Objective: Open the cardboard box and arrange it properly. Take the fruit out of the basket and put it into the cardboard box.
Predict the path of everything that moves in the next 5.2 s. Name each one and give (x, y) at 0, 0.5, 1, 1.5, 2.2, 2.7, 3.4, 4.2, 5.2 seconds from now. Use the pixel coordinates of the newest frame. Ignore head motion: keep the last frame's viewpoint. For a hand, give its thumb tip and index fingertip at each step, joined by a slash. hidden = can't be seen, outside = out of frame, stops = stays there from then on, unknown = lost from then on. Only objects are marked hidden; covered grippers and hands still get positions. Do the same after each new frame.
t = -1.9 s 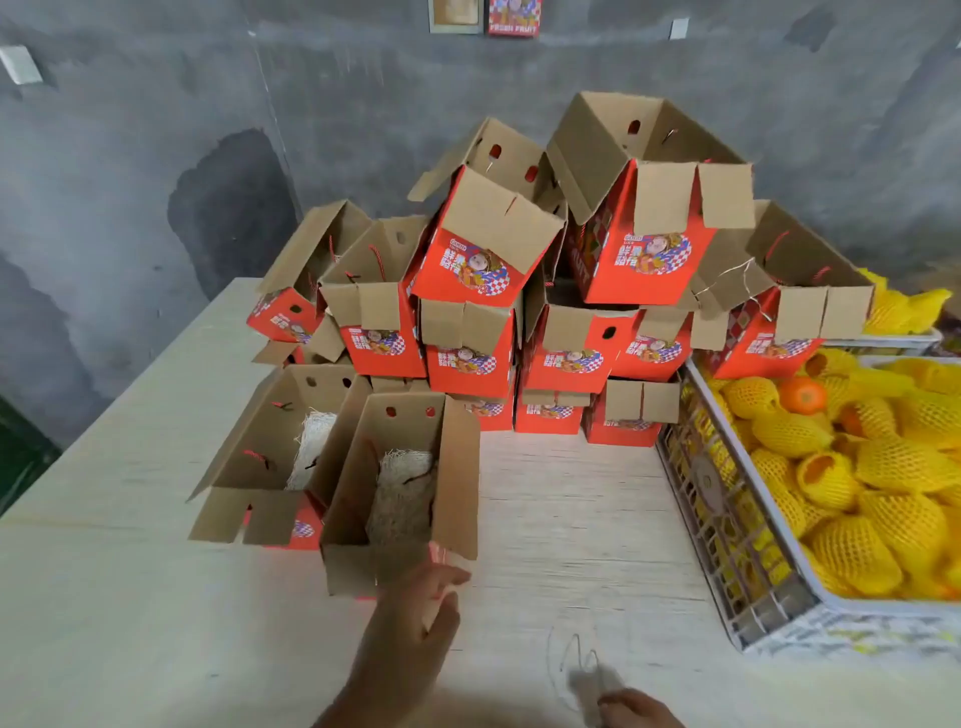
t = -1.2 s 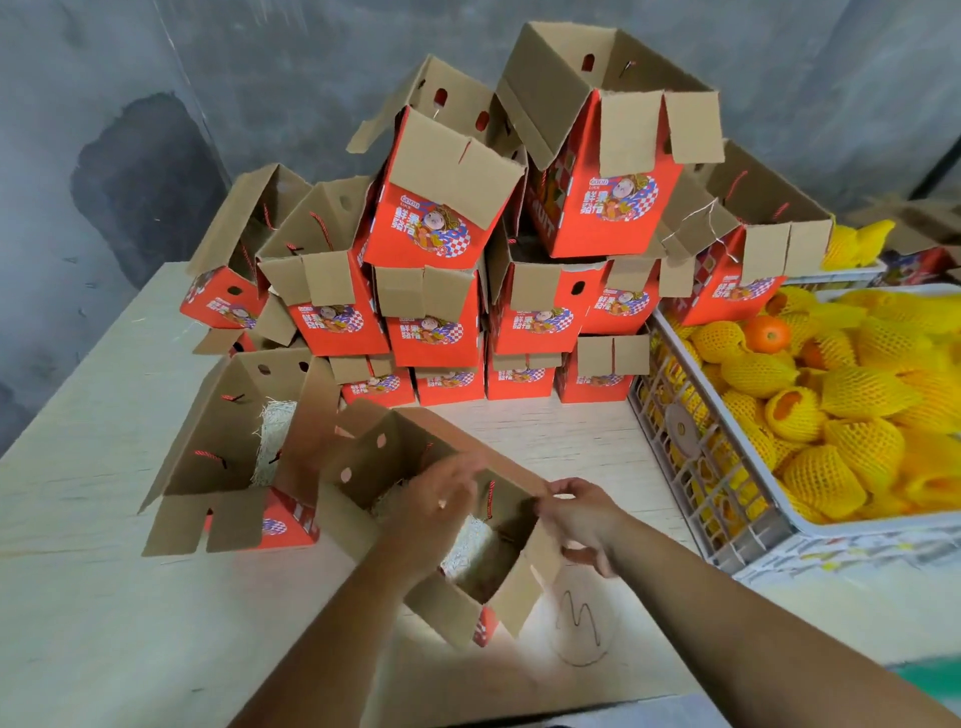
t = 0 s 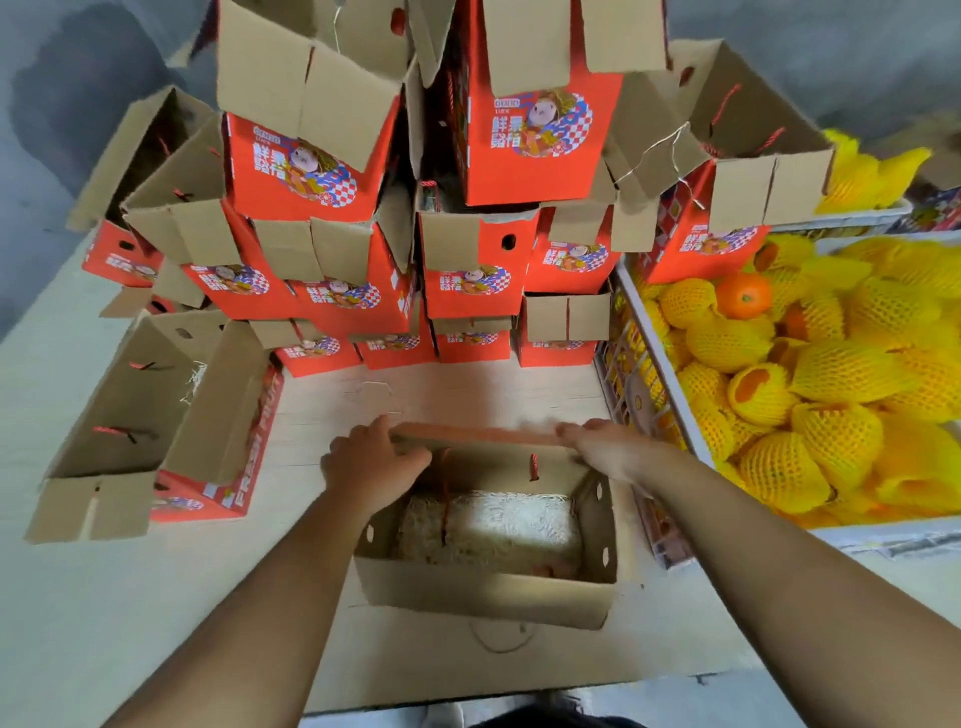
red cardboard fruit box: (488, 522) (497, 555) (496, 565) (499, 566) (474, 492) stops
fruit in yellow foam net: (727, 342) (727, 342) (727, 342) (727, 342) (727, 342) (727, 342) (718, 381) (627, 373) (443, 500)
fruit in yellow foam net: (848, 371) (848, 371) (848, 371) (848, 371) (848, 371) (848, 371) (913, 385) (703, 381) (495, 515)
left hand: (426, 446)/(394, 424) (388, 456)/(397, 446) (390, 468)/(398, 459) (384, 464)/(398, 457) (506, 420)/(515, 411) (741, 394)/(740, 367) (771, 378)/(742, 356) (637, 348)/(647, 347) (444, 503)/(424, 469)
right hand: (561, 429)/(579, 438) (548, 453)/(518, 430) (461, 465)/(444, 475) (516, 420)/(520, 417) (629, 372)/(612, 364) (748, 394)/(756, 343) (819, 399)/(860, 346) (686, 375)/(707, 352) (468, 500)/(507, 495)

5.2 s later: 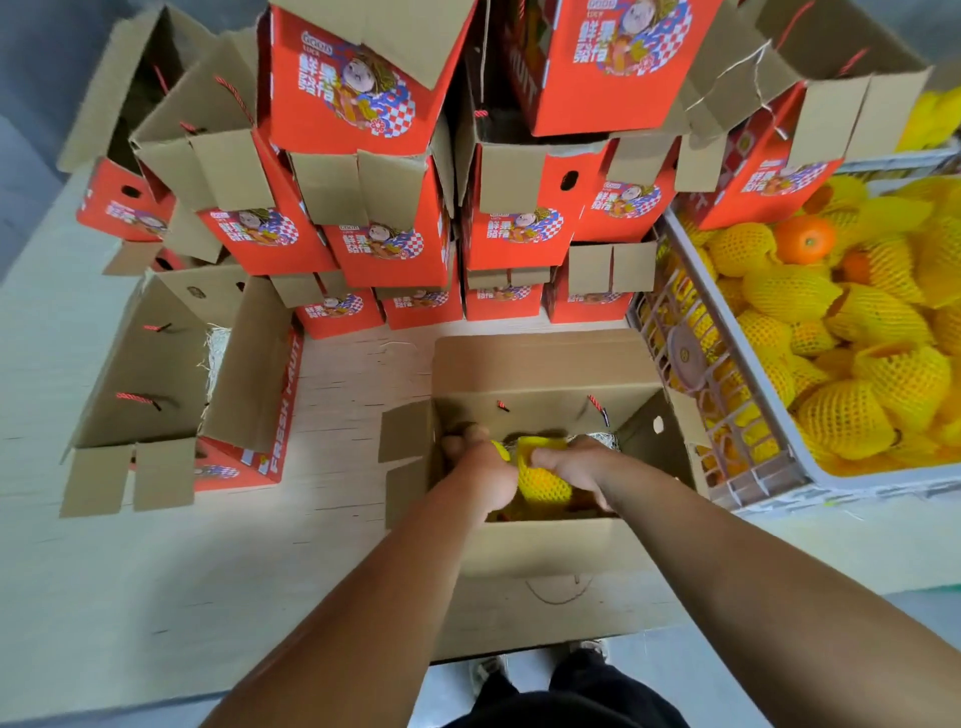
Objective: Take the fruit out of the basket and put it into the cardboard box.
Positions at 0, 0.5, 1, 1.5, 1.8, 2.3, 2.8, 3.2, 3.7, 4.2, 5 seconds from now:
fruit in yellow foam net: (488, 458) (470, 458) (467, 467) (467, 467) (467, 467) (467, 467) (467, 467) (467, 467) (467, 467) hidden hidden
fruit in yellow foam net: (904, 381) (904, 381) (904, 381) (919, 373) (913, 320) (878, 307) (841, 304) (798, 308) (617, 364) (497, 463) (508, 470)
fruit in yellow foam net: (790, 291) (790, 291) (790, 291) (790, 291) (790, 291) (790, 291) (788, 282) (854, 288) (700, 361) (577, 441) (587, 448)
left hand: (499, 460)/(473, 427) (516, 456)/(520, 443) (717, 346)/(740, 327) (841, 357)/(853, 338) (924, 378)/(913, 308) (889, 319)/(842, 279) (880, 290)/(825, 273) (819, 277)/(769, 279) (633, 373)/(636, 342) (529, 451)/(503, 436) (477, 379)/(500, 406)
right hand: (524, 456)/(556, 451) (543, 456)/(533, 441) (719, 347)/(700, 335) (863, 398)/(876, 347) (893, 328)/(917, 289) (907, 308)/(873, 283) (789, 336)/(801, 271) (822, 304)/(880, 241) (708, 355)/(694, 318) (564, 435)/(591, 418) (510, 465)/(522, 450)

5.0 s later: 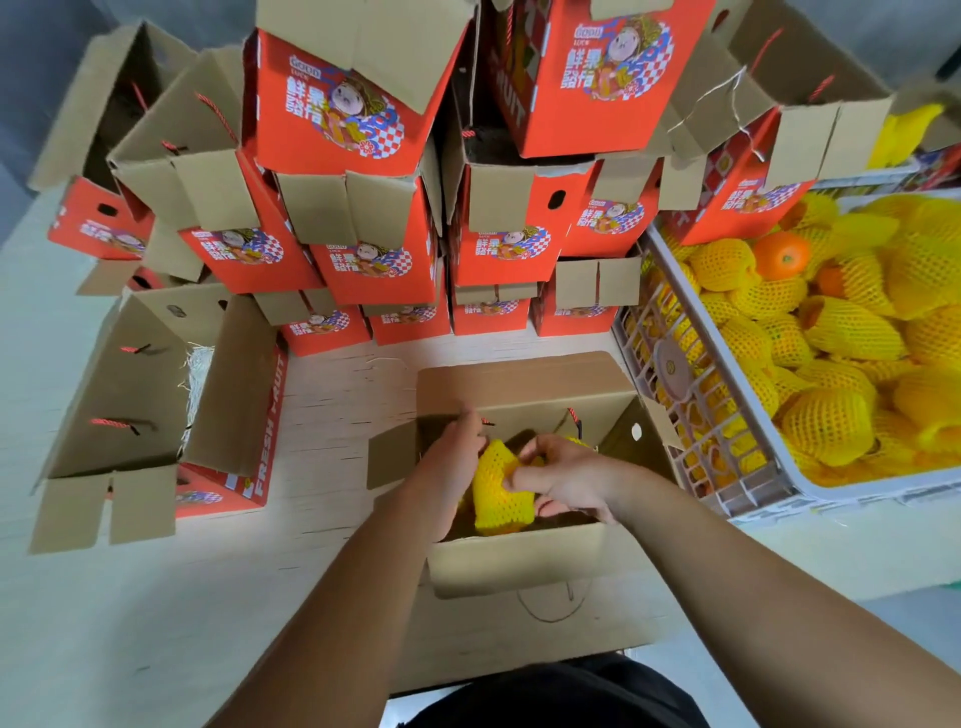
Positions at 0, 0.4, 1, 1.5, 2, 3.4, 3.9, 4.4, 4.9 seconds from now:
fruit in yellow foam net: (500, 488) (473, 503) (463, 497) stops
fruit in yellow foam net: (826, 425) (826, 425) (826, 425) (824, 407) (861, 392) (560, 399) (474, 445) (511, 463) (580, 455)
fruit in yellow foam net: hidden hidden hidden hidden hidden (628, 389) (528, 488) (530, 498) (533, 508)
left hand: (468, 398)/(491, 424) (462, 418)/(485, 423) (755, 382)/(769, 374) (830, 418)/(839, 370) (913, 431)/(865, 353) (576, 393)/(544, 363) (498, 435)/(470, 424) (503, 420)/(501, 417) (516, 426)/(523, 422)
right hand: (503, 484)/(514, 468) (495, 503)/(492, 503) (769, 384)/(768, 381) (826, 452)/(828, 390) (880, 375)/(876, 355) (646, 387)/(640, 347) (524, 493)/(532, 477) (513, 439)/(503, 446) (564, 467)/(589, 425)

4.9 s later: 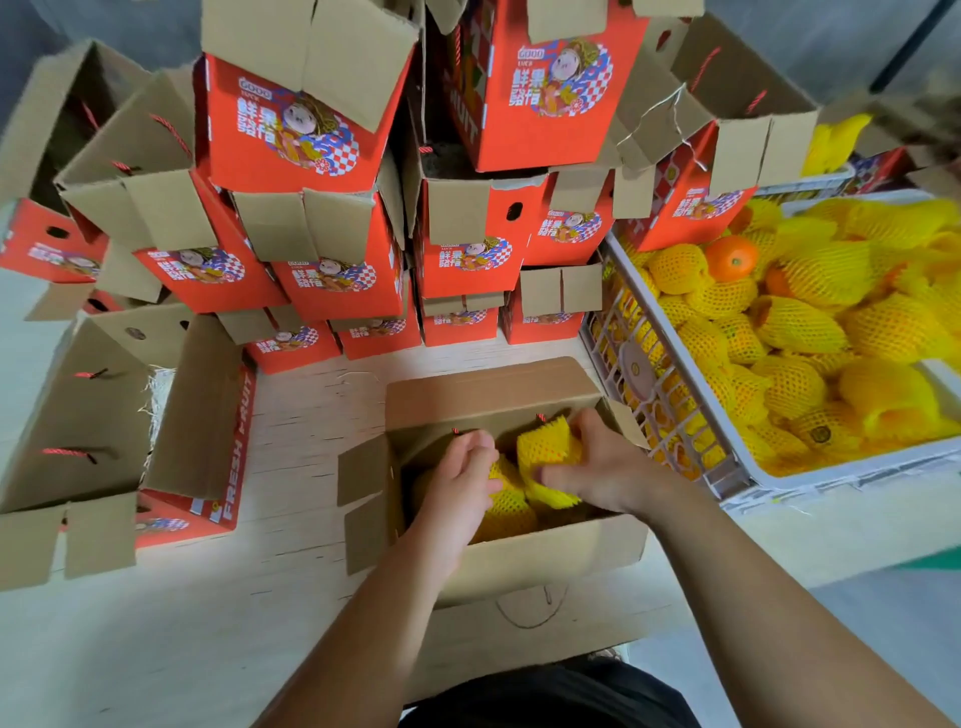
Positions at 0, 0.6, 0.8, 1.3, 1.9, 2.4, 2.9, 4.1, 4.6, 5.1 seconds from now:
fruit in yellow foam net: (550, 459) (577, 506) (577, 506) (577, 506) (577, 506) (577, 506) (577, 506) (577, 506) hidden hidden
fruit in yellow foam net: (886, 396) (886, 396) (886, 396) (872, 389) (872, 356) (843, 359) (849, 364) (756, 336) (537, 414) (484, 484)
fruit in yellow foam net: (826, 273) (826, 273) (826, 273) (826, 273) (826, 273) (826, 273) (826, 273) (823, 311) (603, 417) (554, 463)
left hand: (485, 434)/(492, 429) (556, 435)/(571, 424) (648, 401)/(671, 389) (850, 373)/(843, 371) (860, 344)/(855, 330) (865, 339)/(837, 334) (842, 340)/(836, 342) (777, 323)/(738, 313) (541, 417)/(519, 382) (473, 511)/(450, 469)
right hand: (533, 471)/(557, 429) (575, 438)/(567, 437) (659, 399)/(653, 394) (856, 410)/(880, 366) (867, 363)/(864, 326) (845, 344)/(850, 323) (901, 323)/(866, 300) (798, 329)/(806, 275) (597, 385)/(594, 383) (548, 434)/(562, 422)

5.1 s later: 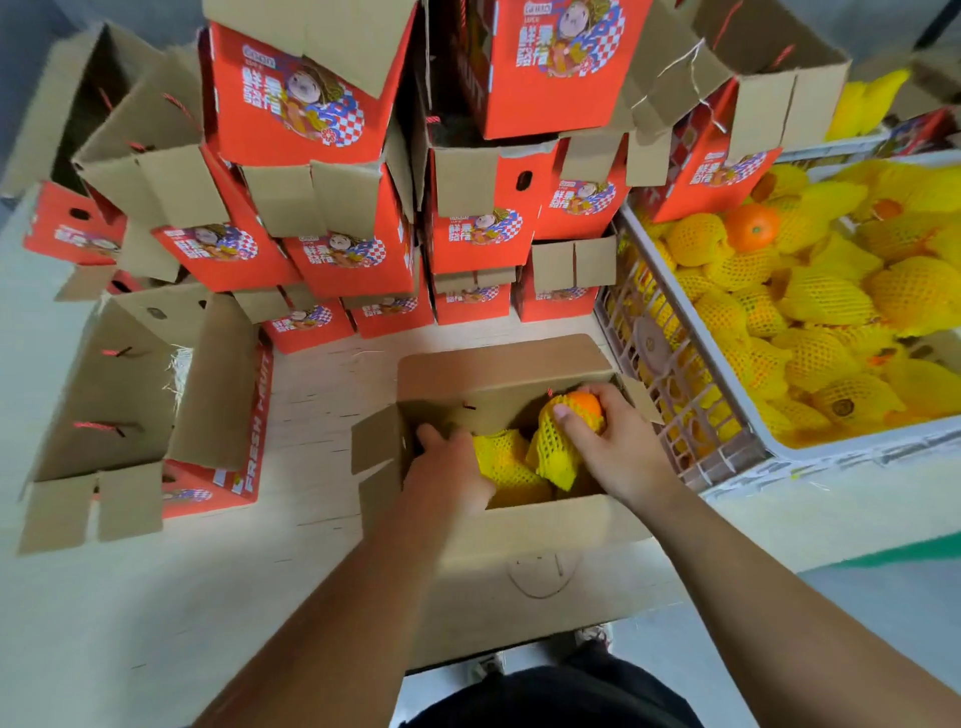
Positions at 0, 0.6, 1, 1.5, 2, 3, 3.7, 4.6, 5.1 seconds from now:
fruit in yellow foam net: (495, 458) (496, 451) (440, 459) stops
fruit in yellow foam net: (565, 435) (553, 441) (541, 420) (535, 432) (568, 432) (503, 445) (489, 447) stops
fruit in yellow foam net: (827, 299) (827, 299) (827, 299) (827, 299) (827, 299) (827, 299) (827, 299) (850, 299) (823, 335)
left hand: (485, 484)/(462, 443) (466, 427)/(482, 406) (533, 405)/(538, 381) (513, 390)/(507, 389) (507, 438)/(520, 438) (475, 435)/(475, 411) (792, 353)/(798, 348) (896, 283)/(837, 282) (864, 306)/(789, 312)
right hand: (559, 406)/(573, 395) (544, 410)/(557, 401) (554, 380)/(529, 390) (525, 391)/(530, 393) (575, 393)/(574, 395) (522, 413)/(531, 412) (796, 350)/(791, 336) (876, 327)/(884, 263) (909, 318)/(936, 266)

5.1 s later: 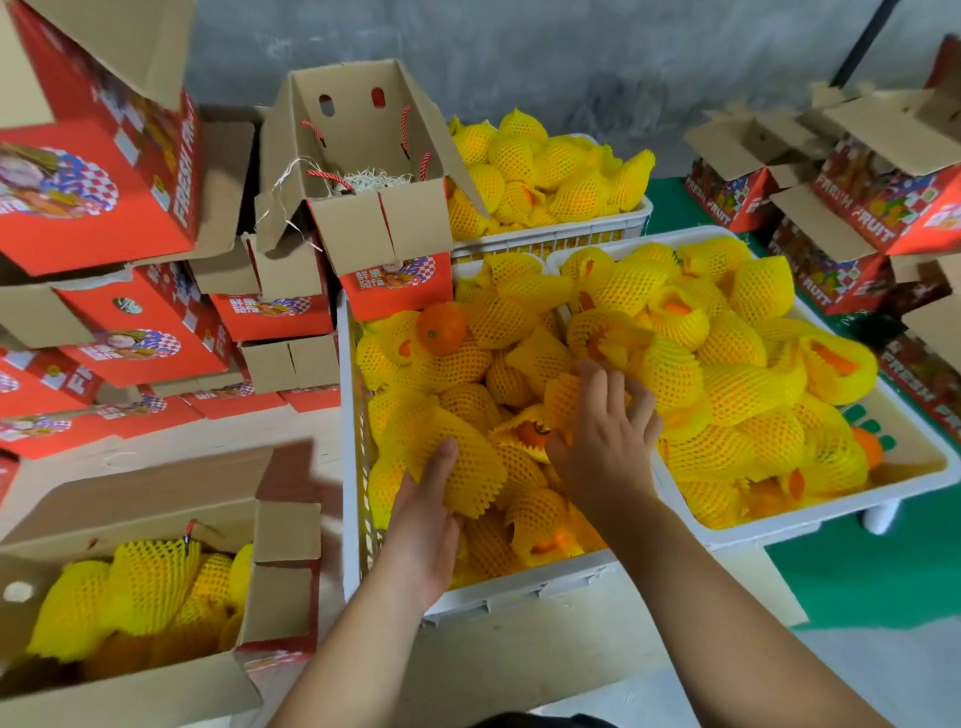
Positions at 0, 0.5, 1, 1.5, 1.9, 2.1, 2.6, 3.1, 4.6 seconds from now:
fruit in yellow foam net: (455, 458) (376, 463) (65, 554) (76, 591) (65, 589) (55, 620) (41, 640) (58, 651) (58, 651)
fruit in yellow foam net: (578, 405) (434, 433) (155, 527) (189, 574) (196, 578) (199, 580) (207, 584) stops
fruit in yellow foam net: (668, 378) (668, 378) (668, 378) (668, 378) (668, 378) (668, 378) (668, 378) (668, 378) (506, 400)
left hand: (453, 437)/(448, 425) (372, 442)/(394, 426) (51, 534)/(85, 500) (51, 570)/(74, 552) outside/(90, 541) outside/(62, 542) outside/(55, 531) (60, 546)/(60, 554) (486, 398)/(494, 382)
right hand: (558, 432)/(575, 377) (408, 437)/(456, 409) (137, 526)/(171, 478) (153, 582)/(229, 546) (20, 600)/(78, 555) (5, 639)/(65, 593) (37, 669)/(80, 644) (48, 614)/(25, 625) (475, 424)/(497, 372)

